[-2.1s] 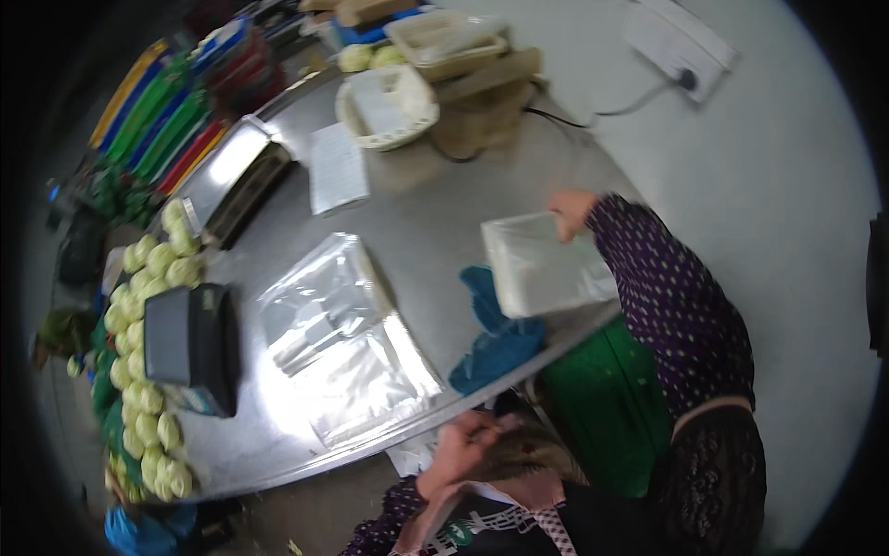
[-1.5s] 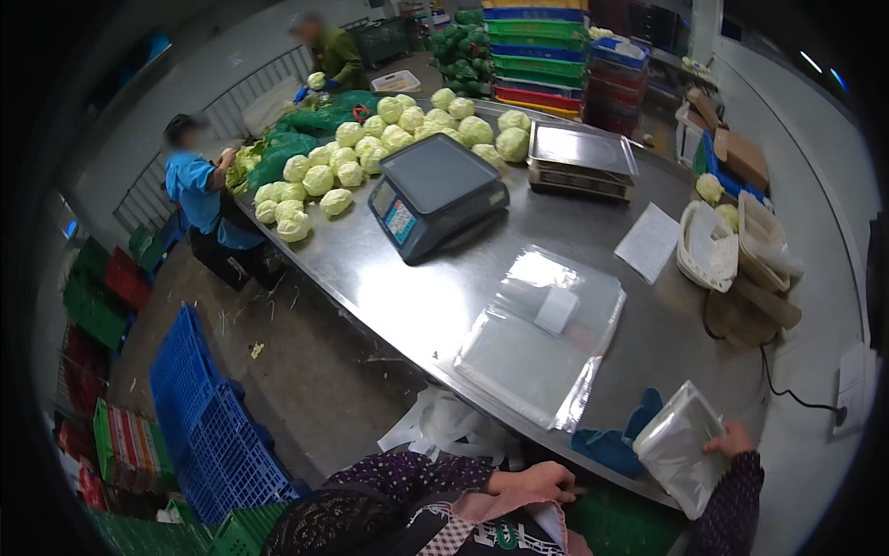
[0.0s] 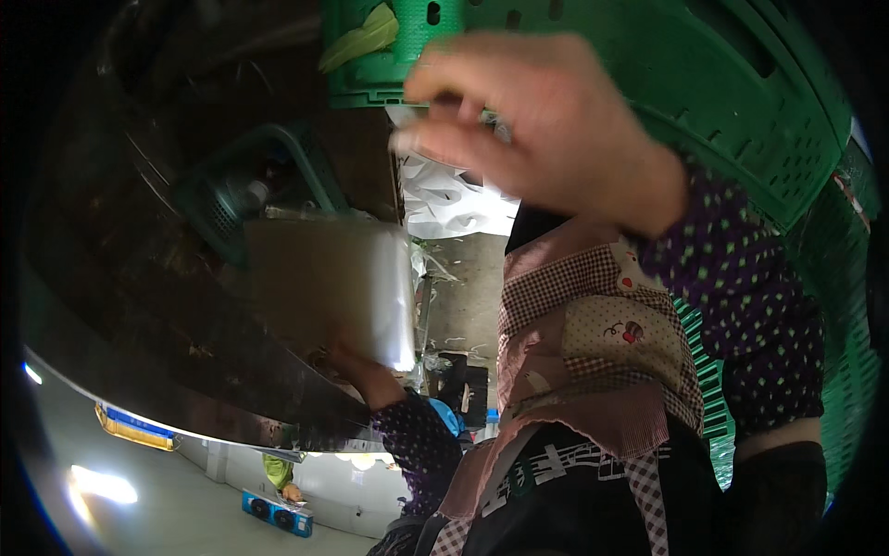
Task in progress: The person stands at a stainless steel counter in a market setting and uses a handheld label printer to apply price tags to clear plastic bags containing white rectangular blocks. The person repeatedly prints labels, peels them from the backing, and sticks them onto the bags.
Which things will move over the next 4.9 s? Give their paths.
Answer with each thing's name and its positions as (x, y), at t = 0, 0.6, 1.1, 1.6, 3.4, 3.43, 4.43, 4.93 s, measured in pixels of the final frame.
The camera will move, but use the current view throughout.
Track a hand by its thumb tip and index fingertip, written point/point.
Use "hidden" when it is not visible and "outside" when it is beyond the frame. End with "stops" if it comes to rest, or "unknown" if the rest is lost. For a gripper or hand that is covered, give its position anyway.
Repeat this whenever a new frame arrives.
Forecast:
stack of clear plastic bags: (331, 292) (254, 212) hidden hidden hidden hidden hidden hidden
brown syrup bottle: hidden (211, 122) (219, 108) (411, 404) outside outside outside outside
white bottle cap: hidden (188, 137) (190, 127) (404, 424) outside outside outside outside
small clear measuring cup: hidden hidden hidden (414, 381) outside outside outside (168, 236)
left hand: (328, 324)/(336, 311) (246, 220)/(250, 225) (235, 135)/(213, 140) (473, 286)/(402, 264) outside outside outside outside
right hand: (417, 139)/(441, 106) (437, 7)/outside (482, 5)/outside (432, 362)/(446, 276) outside outside outside (169, 237)/(153, 234)

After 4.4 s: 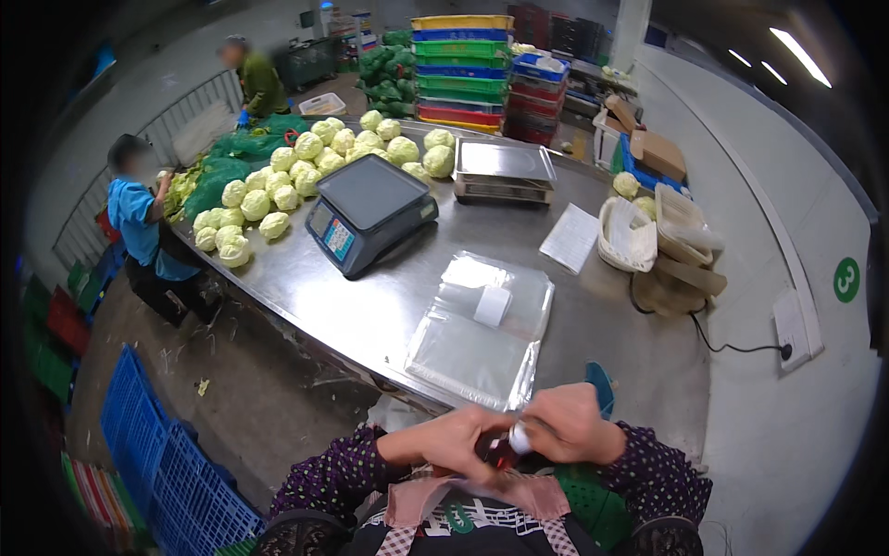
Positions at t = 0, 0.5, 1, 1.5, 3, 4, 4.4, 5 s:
brown syrup bottle: (497, 449) (473, 424) (499, 415) (481, 444) (476, 387) (477, 394) (483, 413) (462, 461)
white bottle cap: (521, 438) (486, 406) (524, 401) hidden (490, 371) (500, 366) (495, 382) (480, 431)
small clear measuring cup: (525, 435) (571, 367) (583, 365) (583, 365) (583, 365) (583, 365) (573, 368) (502, 435)
left hand: (490, 480)/(507, 453) (488, 449)/(491, 415) (504, 427)/(494, 394) (473, 478)/(506, 456) (498, 416)/(488, 378) (474, 411)/(459, 341) (492, 438)/(464, 363) (463, 476)/(465, 421)
right hand: (526, 423)/(535, 415) (570, 366)/(577, 358) (499, 402)/(513, 393) (492, 442)/(489, 424) (509, 387)/(489, 356) (557, 369)/(567, 348) (564, 377)/(576, 359) (486, 453)/(496, 427)

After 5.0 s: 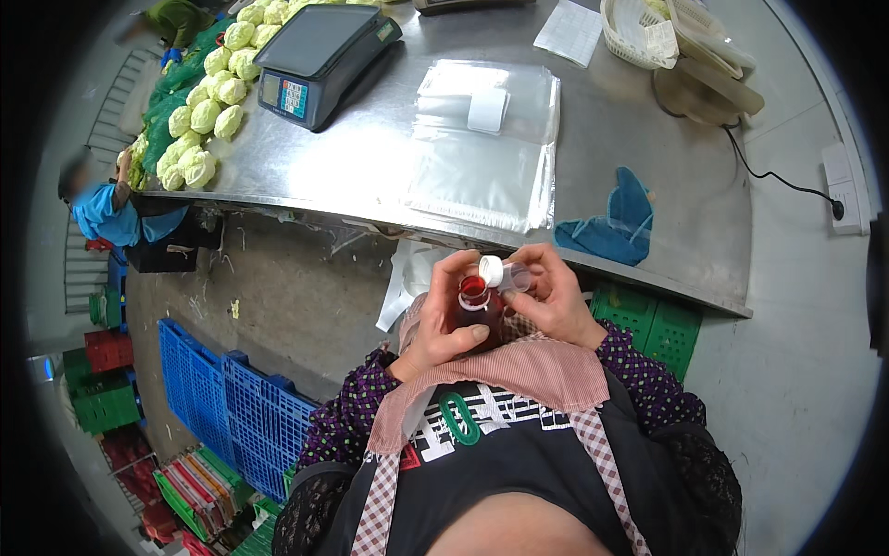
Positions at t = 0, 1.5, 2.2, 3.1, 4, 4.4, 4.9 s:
brown syrup bottle: (475, 314) (442, 282) (386, 241) (380, 238) (356, 224) (356, 220) (352, 213)
white bottle cap: (490, 270) (454, 238) (366, 223) hidden hidden hidden hidden
small clear measuring cup: (517, 278) (504, 233) (434, 242) (432, 231) (447, 228) (453, 225) (446, 213)
left hand: (484, 329)/(476, 255) (479, 302)/(409, 194) (415, 240)/(365, 188) (388, 244)/(384, 192) (387, 240)/(398, 187) (387, 225)/(408, 184) (383, 215)/(408, 179)
right hand: (509, 292)/(516, 256) (480, 252)/(483, 191) (453, 271)/(448, 217) (438, 270)/(435, 215) (433, 265)/(436, 214) (433, 263)/(439, 210) (432, 258)/(437, 206)

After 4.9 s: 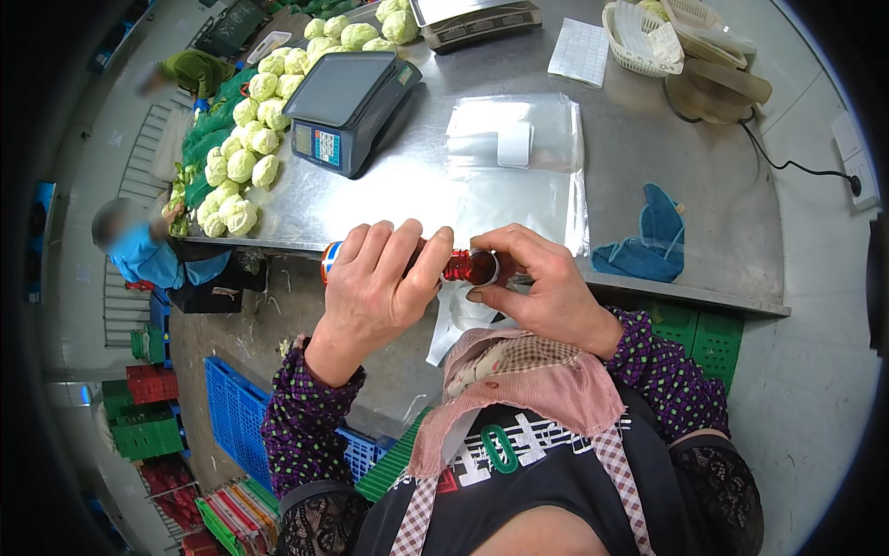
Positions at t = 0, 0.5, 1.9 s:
brown syrup bottle: (399, 263) (395, 260) (410, 280)
small clear measuring cup: (482, 267) (478, 263) (508, 281)
left hand: (428, 262)/(447, 229) (427, 264)/(439, 227) (457, 283)/(363, 224)
right hand: (475, 298)/(476, 249) (473, 298)/(473, 246) (512, 328)/(491, 255)

